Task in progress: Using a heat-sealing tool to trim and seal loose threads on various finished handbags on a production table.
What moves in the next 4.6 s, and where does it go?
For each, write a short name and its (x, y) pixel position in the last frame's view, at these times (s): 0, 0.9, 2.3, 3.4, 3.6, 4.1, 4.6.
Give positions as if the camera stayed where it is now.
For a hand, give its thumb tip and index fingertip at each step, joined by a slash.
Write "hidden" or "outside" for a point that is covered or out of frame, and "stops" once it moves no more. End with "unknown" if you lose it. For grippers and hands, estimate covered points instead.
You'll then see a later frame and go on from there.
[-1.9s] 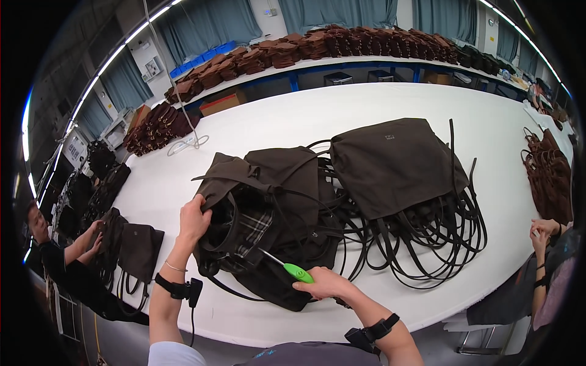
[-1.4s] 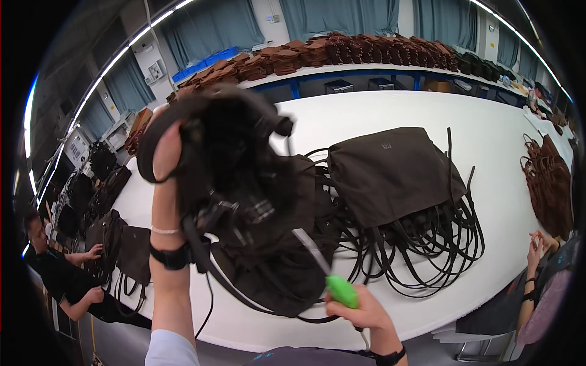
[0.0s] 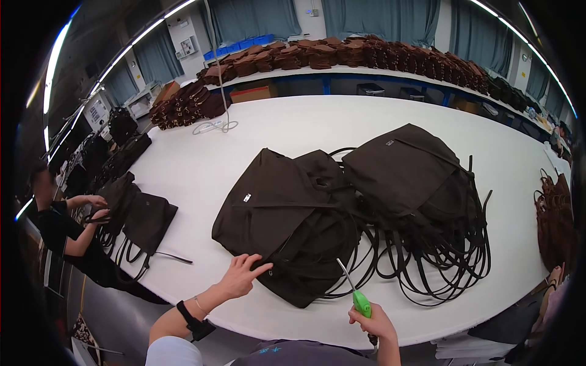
green-handled tool with metal tip: (360, 301) (313, 272) (292, 276) (403, 270) (419, 294) (349, 300) (336, 282)
dark brown tote bag: (270, 209) (265, 206) (261, 216) (309, 91) (403, 160) (393, 168) (393, 168)
dark brown tote bag: hidden (321, 187) (321, 187) (321, 187) (321, 187) (297, 211) (288, 210)
left hand: (248, 277)/(268, 264) (220, 226)/(221, 209) (238, 226)/(235, 227) (279, 36)/(272, 44) (359, 202)/(374, 187) (273, 207)/(267, 205) (278, 227)/(274, 222)
right hand: (350, 313)/(353, 316) (310, 287)/(323, 290) (292, 290)/(306, 294) (385, 287)/(379, 287) (405, 303)/(401, 305) (343, 312)/(346, 317) (330, 294)/(343, 295)

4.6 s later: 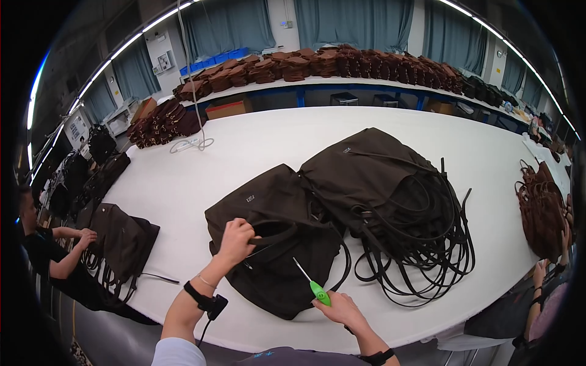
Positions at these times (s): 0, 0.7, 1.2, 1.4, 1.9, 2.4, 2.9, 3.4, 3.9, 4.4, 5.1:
green-handled tool with metal tip: (319, 291) (315, 294) (312, 289) (304, 285) (308, 283) (385, 278) (373, 313) (344, 318) (334, 310) (334, 315) (303, 318)
dark brown tote bag: (266, 224) (266, 223) (268, 221) (267, 220) (270, 220) (322, 127) (369, 177) (369, 177) hidden hidden hidden
dark brown tote bag: hidden hidden hidden hidden hidden (289, 256) (274, 250) (224, 247) (223, 253) (253, 271) (250, 270)
left hand: (256, 241)/(252, 237) (261, 239)/(264, 239) (255, 231)/(253, 229) (245, 222)/(244, 222) (235, 197)/(231, 197) (310, 82)/(304, 74) (302, 284)/(300, 261) (198, 272)/(201, 269) (265, 282)/(250, 258) (261, 319)/(262, 313) (226, 271)/(222, 268)
right hand: (313, 303)/(327, 303) (311, 305)/(322, 306) (307, 299)/(318, 301) (302, 295)/(313, 299) (305, 293)/(314, 296) (369, 287)/(367, 289) (364, 322)/(365, 326) (337, 327)/(342, 329) (325, 320)/(333, 320) (326, 326)/(332, 325) (299, 330)/(314, 329)

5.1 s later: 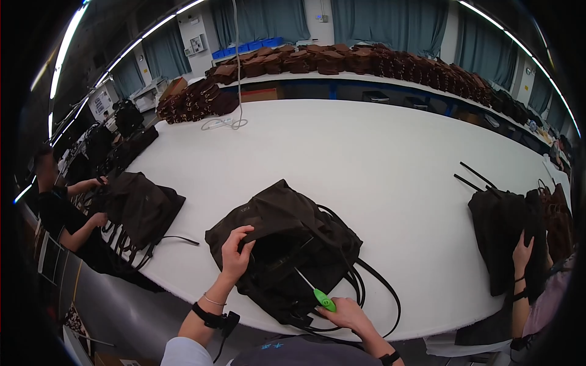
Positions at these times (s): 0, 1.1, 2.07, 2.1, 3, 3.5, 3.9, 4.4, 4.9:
green-handled tool with metal tip: (322, 298) (320, 299) (310, 299) (310, 298) (418, 286) (375, 326) (332, 320) (363, 319) (364, 318)
dark brown tote bag: (279, 242) (278, 242) (278, 243) (278, 242) (333, 190) (386, 204) stops
dark brown tote bag: hidden hidden hidden hidden (303, 279) (292, 253) (294, 254) (286, 252) (286, 250)
left hand: (254, 242)/(251, 239) (272, 264)/(268, 257) (252, 234)/(248, 231) (252, 233)/(248, 230) (348, 163)/(345, 151) (316, 281)/(312, 272) (284, 257)/(282, 253) (300, 276)/(294, 263) (302, 276)/(297, 261)
right hand: (317, 310)/(330, 311) (318, 311)/(328, 309) (306, 311)/(316, 312) (307, 310)/(316, 311) (397, 291)/(394, 291) (369, 333)/(371, 336) (333, 333)/(341, 329) (357, 328)/(362, 332) (357, 328)/(358, 333)

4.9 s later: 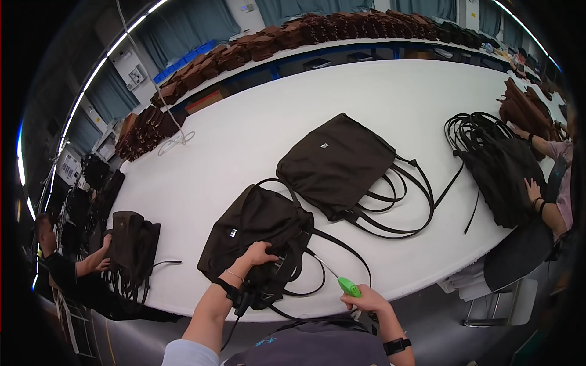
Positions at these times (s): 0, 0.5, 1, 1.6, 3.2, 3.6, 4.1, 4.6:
green-handled tool with metal tip: (347, 286) (339, 287) (319, 280) (309, 266) (284, 236) (232, 295) (398, 326) (398, 362)
dark brown tote bag: (256, 240) (256, 240) (249, 238) (245, 217) (334, 163) stops
left hand: (277, 260)/(270, 247) (276, 259)/(269, 253) (234, 237)/(227, 236) (217, 201)/(211, 202) (206, 296)/(205, 294) (189, 289)/(189, 288) (207, 297)/(208, 295) (259, 295)/(262, 292)
right hand: (341, 299)/(346, 303) (335, 298)/(343, 302) (314, 297)/(326, 296) (304, 280)/(311, 281) (282, 248)/(291, 251) (242, 304)/(253, 299) (393, 342)/(405, 347) outside/(406, 365)

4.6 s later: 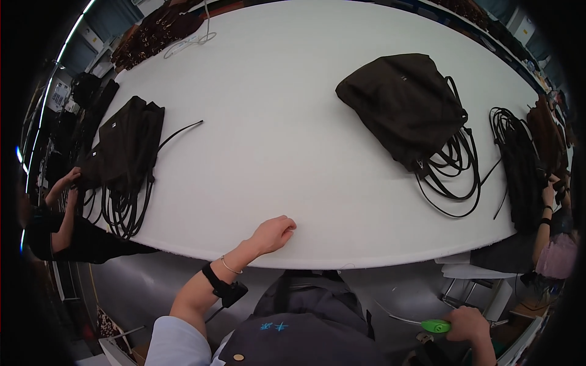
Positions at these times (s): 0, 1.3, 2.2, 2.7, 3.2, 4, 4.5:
green-handled tool with metal tip: (434, 326) hidden hidden hidden (412, 257) (321, 245) (290, 222)
dark brown tote bag: hidden (77, 169) (119, 140) (175, 131) (229, 110) (234, 106) (241, 99)
left hand: (289, 232)/(292, 228) (172, 195)/(143, 179) (170, 184)/(157, 173) (299, 187)/(289, 168) (302, 215)/(317, 200) (226, 124)/(235, 131) (218, 130)/(233, 121)
right hand: (444, 339)/(438, 331) (325, 234)/(332, 227) (329, 239)/(337, 231) (359, 234)/(369, 225) (398, 258)/(409, 253) (309, 259)/(319, 256) (287, 233)/(298, 228)

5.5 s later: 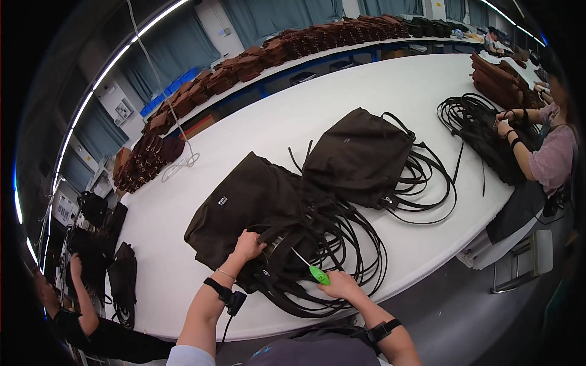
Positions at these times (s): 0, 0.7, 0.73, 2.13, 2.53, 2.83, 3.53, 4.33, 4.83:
green-handled tool with metal tip: (318, 274) (305, 274) (306, 276) (430, 271) (340, 284) (316, 278) (326, 282) (315, 280) (324, 270)
dark brown tote bag: (245, 210) (247, 209) (246, 210) (336, 151) stops
left hand: (264, 246)/(260, 243) (241, 233)/(237, 234) (240, 233)/(236, 234) (316, 225)/(309, 211) (255, 226)/(250, 226) (235, 221)/(231, 222) (268, 245)/(263, 240) (246, 234)/(241, 231) (224, 225)/(217, 222)
right hand: (319, 287)/(326, 283) (304, 288)/(310, 284) (305, 289)/(312, 286) (414, 282)/(416, 280) (339, 297)/(346, 294) (318, 291)/(324, 288) (329, 294)/(335, 288) (321, 292)/(324, 286) (327, 283)/(335, 286)

